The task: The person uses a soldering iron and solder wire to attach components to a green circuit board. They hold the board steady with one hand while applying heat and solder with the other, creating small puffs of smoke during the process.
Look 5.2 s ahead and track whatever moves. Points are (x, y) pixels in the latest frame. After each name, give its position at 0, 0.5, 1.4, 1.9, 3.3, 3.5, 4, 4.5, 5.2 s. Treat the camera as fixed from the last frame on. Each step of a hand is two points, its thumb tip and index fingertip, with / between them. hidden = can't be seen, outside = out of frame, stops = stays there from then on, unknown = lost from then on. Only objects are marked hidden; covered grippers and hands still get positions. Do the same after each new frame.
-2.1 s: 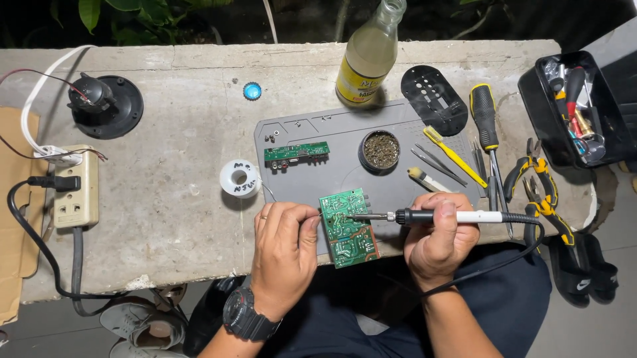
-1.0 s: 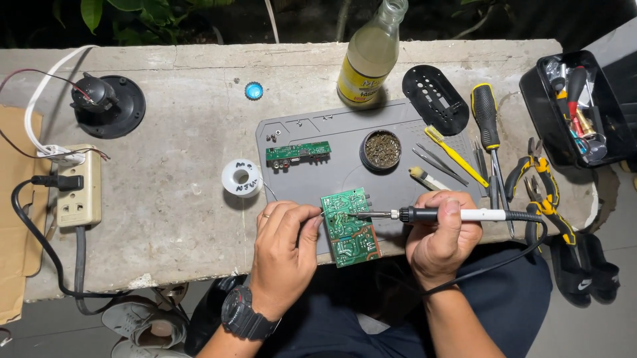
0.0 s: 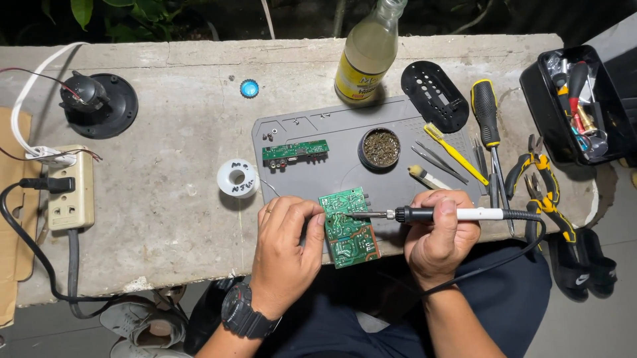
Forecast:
black and white soldering iron: (428, 214) (428, 214) (429, 215) (428, 220) (423, 222) (423, 221) (432, 209) (424, 212) (415, 212)
right hand: (447, 202)/(430, 209) (448, 203)/(431, 208) (450, 204)/(432, 208) (447, 210)/(431, 213) (440, 213)/(425, 214) (440, 213)/(426, 214) (452, 199)/(435, 204) (441, 200)/(425, 206) (429, 198)/(416, 204)

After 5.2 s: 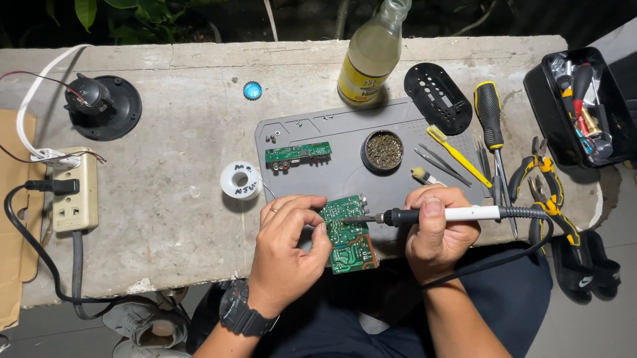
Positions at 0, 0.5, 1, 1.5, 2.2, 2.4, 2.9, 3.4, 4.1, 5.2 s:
black and white soldering iron: (418, 216) (419, 216) (435, 225) (427, 235) (427, 233) (425, 232) (426, 232) (427, 232) (428, 237) (395, 253)
right hand: (432, 202)/(418, 208) (434, 202)/(420, 208) (455, 213)/(441, 218) (443, 226)/(430, 225) (440, 223)/(430, 224) (440, 222)/(428, 223) (440, 221)/(428, 224) (441, 223)/(430, 224) (440, 229)/(430, 231) (343, 279)/(376, 258)

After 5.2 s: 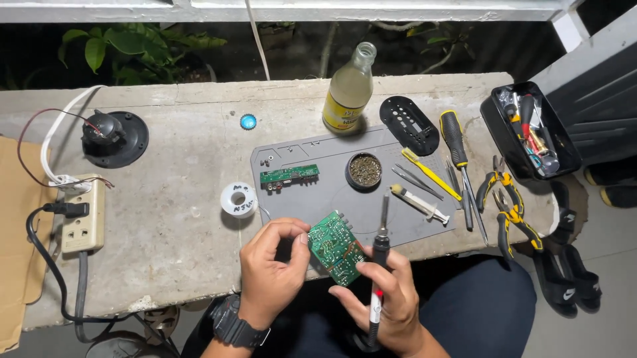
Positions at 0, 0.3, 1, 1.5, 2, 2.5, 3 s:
black and white soldering iron: (379, 261) (389, 251) (386, 229) (412, 240) (399, 267) (407, 258) (469, 235)
large green circuit board: (336, 249) (337, 242) (338, 231) stops
thin solder wire: (310, 234) (304, 240) (309, 232) (309, 232) (297, 241) stops
left hand: (300, 234)/(303, 237) (292, 241)/(296, 242) (296, 235)/(299, 237) (297, 235)/(299, 238) (286, 245)/(289, 244) (288, 242)/(288, 241) (293, 242)/(293, 239)
right hand: (334, 289)/(362, 265) (344, 271)/(373, 255) (359, 254)/(369, 232) (405, 268)/(400, 247) (404, 284)/(402, 261) (403, 278)/(411, 254) (464, 251)/(454, 233)

